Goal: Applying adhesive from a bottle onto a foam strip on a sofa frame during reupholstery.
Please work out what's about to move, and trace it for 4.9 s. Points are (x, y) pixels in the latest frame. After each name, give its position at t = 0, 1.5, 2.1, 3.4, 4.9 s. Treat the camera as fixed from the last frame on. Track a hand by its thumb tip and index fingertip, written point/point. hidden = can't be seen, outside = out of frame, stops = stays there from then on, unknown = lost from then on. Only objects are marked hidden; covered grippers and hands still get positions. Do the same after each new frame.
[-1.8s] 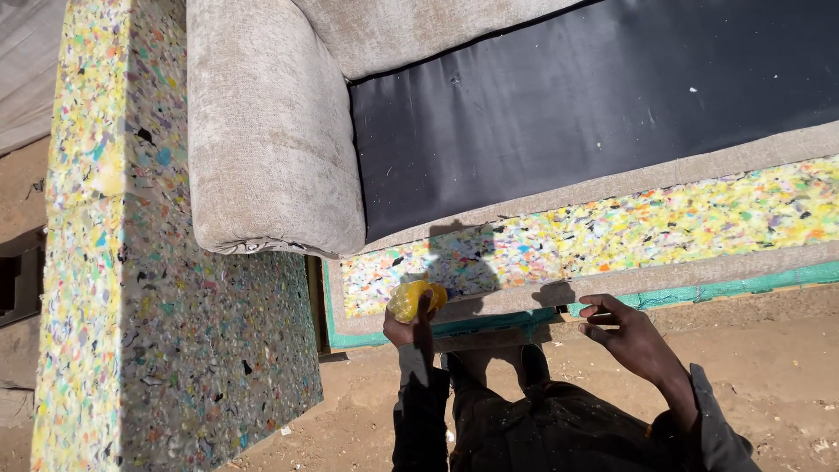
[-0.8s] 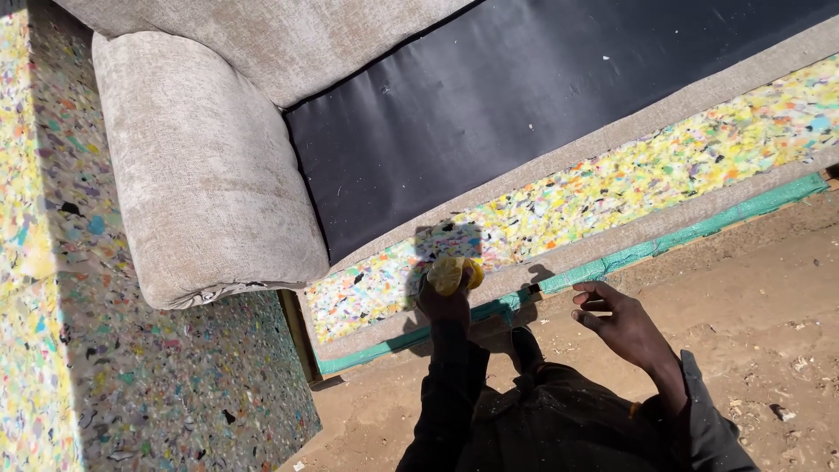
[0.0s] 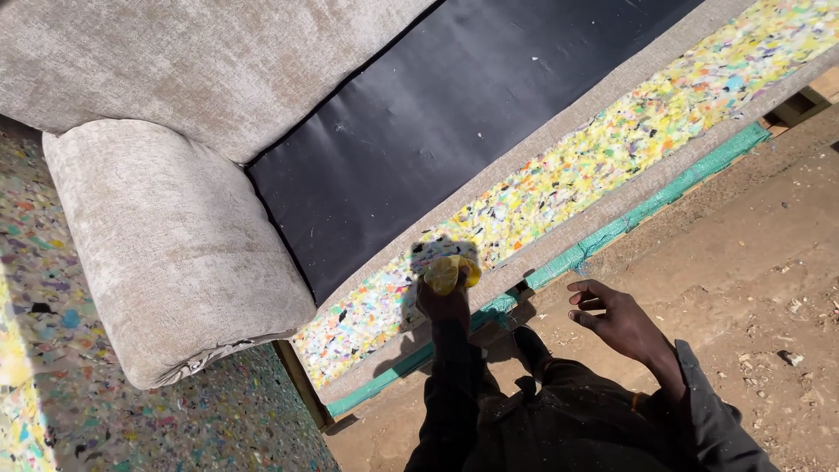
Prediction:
plastic bottle of yellow adhesive: (451, 273) (466, 266) (473, 229) (461, 228) (295, 351)
left hand: (472, 268)/(441, 271) (493, 283)/(444, 256) (415, 389)/(401, 382) (337, 438)/(331, 429) (331, 464)/(323, 456)
right hand: (571, 316)/(568, 294) (463, 281)/(457, 242) (453, 237)/(476, 217) (439, 239)/(465, 219) (290, 372)/(294, 348)

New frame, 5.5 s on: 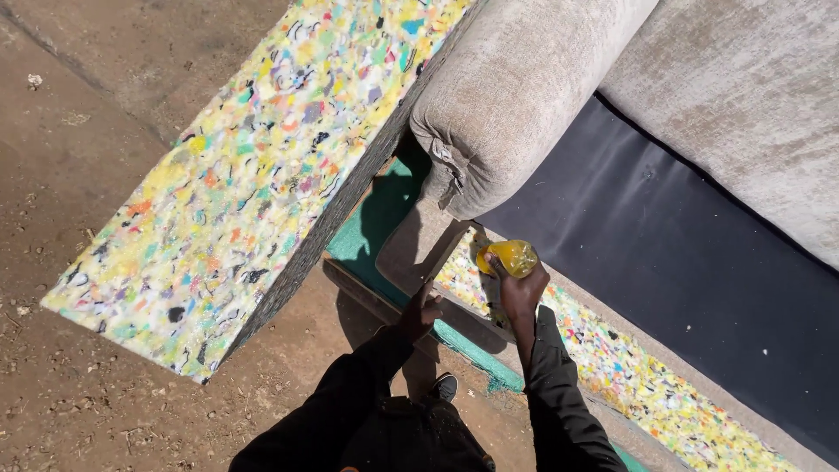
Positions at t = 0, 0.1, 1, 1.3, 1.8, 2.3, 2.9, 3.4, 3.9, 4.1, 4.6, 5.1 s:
plastic bottle of yellow adhesive: (506, 258) (476, 277) (547, 264) (585, 273) (573, 293) (595, 297) (625, 307) (621, 289) (581, 285) (648, 352) (527, 268) (586, 311)
right hand: (484, 257)/(510, 251) (457, 282)/(479, 267) (527, 261)/(550, 260) (556, 258)/(584, 254) (548, 282)/(574, 274) (561, 278)/(585, 277) (591, 285)/(623, 276) (587, 267)/(616, 263) (558, 271)/(577, 279) (635, 332)/(653, 348) (518, 255)/(532, 267) (569, 295)/(591, 314)

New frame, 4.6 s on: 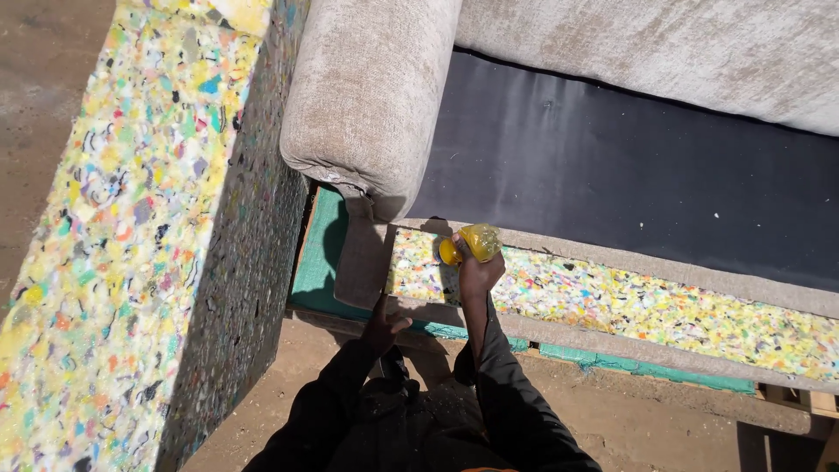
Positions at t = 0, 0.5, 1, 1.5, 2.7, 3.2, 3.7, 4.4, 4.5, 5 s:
plastic bottle of yellow adhesive: (471, 244) (538, 259) (577, 274) (600, 269) (543, 248) (635, 276) (646, 270) (680, 276) (667, 272) (633, 269)
left hand: (414, 319)/(387, 290) (413, 316)/(385, 288) (414, 315)/(387, 287) (412, 318)/(389, 289) (413, 319)/(386, 293) (425, 328)/(399, 308) (468, 346)/(442, 327) (498, 349)/(470, 332) (499, 349)/(472, 333) (501, 358)/(474, 342)
right hand: (456, 236)/(475, 240) (517, 252)/(545, 259) (554, 264)/(585, 275) (578, 254)/(606, 265) (524, 241)/(548, 242) (616, 261)/(638, 264) (622, 264)/(643, 261) (656, 271)/(673, 264) (644, 268)/(659, 262) (613, 272)/(636, 258)

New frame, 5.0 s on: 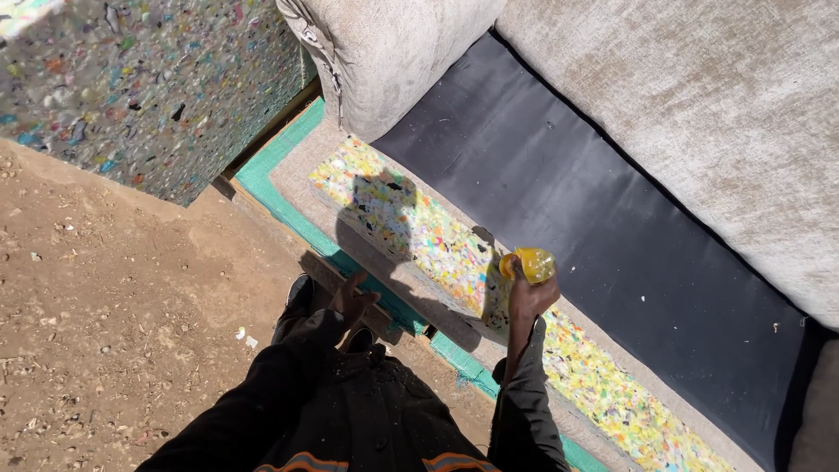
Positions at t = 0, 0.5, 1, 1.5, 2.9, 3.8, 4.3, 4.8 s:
plastic bottle of yellow adhesive: (528, 265) (496, 288) (505, 260) (449, 255) (404, 200) (330, 156) (316, 170) (326, 167)
left hand: (377, 293)/(364, 272) (377, 295)/(368, 276) (392, 291)/(381, 264) (411, 285)/(396, 259) (392, 234)/(401, 187) (346, 170)/(340, 134) (332, 179)/(317, 157) (341, 170)/(316, 155)
right hand: (509, 258)/(536, 258) (478, 285)/(502, 281) (488, 254)/(510, 252) (431, 252)/(451, 247) (384, 195)/(417, 181) (419, 309)/(426, 301) (423, 332)/(425, 325) (448, 370)/(454, 360)

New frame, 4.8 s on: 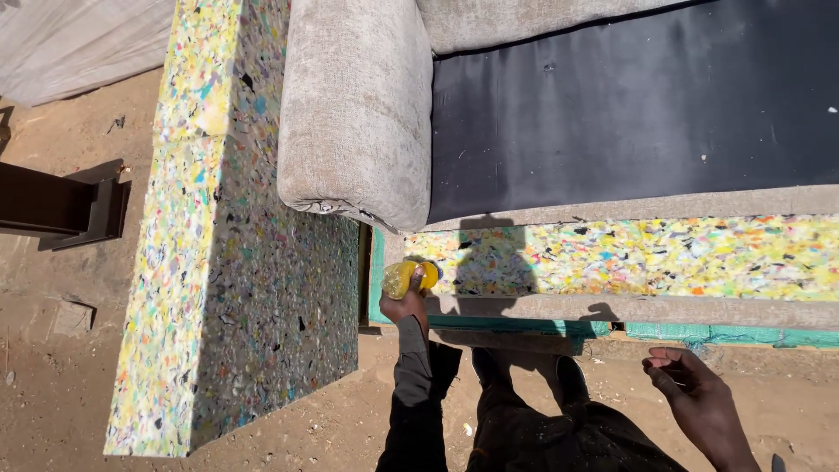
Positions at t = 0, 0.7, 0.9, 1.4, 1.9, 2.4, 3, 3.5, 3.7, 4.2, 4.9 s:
plastic bottle of yellow adhesive: (409, 277) (450, 267) (430, 271) (475, 274) (486, 253) (494, 276) (437, 269) (391, 278) (461, 252) (519, 252) (576, 278)
left hand: (420, 270)/(397, 274) (461, 258)/(442, 261) (440, 265)/(416, 269) (492, 273)/(468, 267) (504, 250)/(478, 248) (511, 275)/(486, 266) (451, 260)/(425, 264) (395, 267)/(384, 282) (471, 244)/(455, 248) (531, 244)/(516, 245) (600, 278)/(574, 271)
right hand: (652, 371)/(651, 356) (714, 398)/(709, 382) (707, 401)/(702, 384) (706, 398)/(699, 380) (705, 400)/(698, 380) (718, 400)/(713, 383) (694, 381)/(686, 362) (670, 370)/(662, 349) (663, 364)/(657, 345) (680, 365)/(674, 347) (722, 385)/(716, 369)

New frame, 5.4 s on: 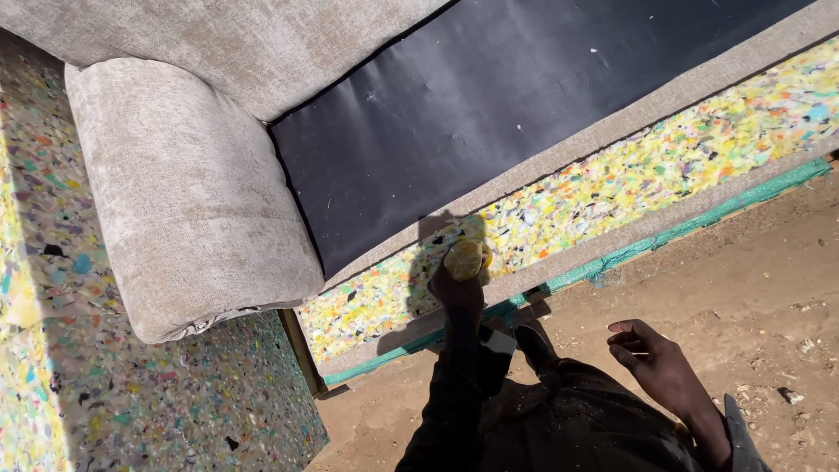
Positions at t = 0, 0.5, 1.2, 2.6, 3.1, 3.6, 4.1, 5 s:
plastic bottle of yellow adhesive: (467, 258) (449, 238) (461, 222) (478, 221) (403, 249) (392, 241) (311, 299) (295, 351)
left hand: (481, 255)/(461, 247) (464, 231)/(447, 229) (477, 220)/(454, 214) outside/(379, 467) outside outside outside outside
right hand: (613, 347)/(608, 331) (623, 367)/(619, 353) (627, 377)/(623, 360) (460, 220)/(489, 200) (385, 251)/(412, 232) (381, 245)/(399, 232) (298, 307)/(314, 284) (290, 358)/(295, 343)

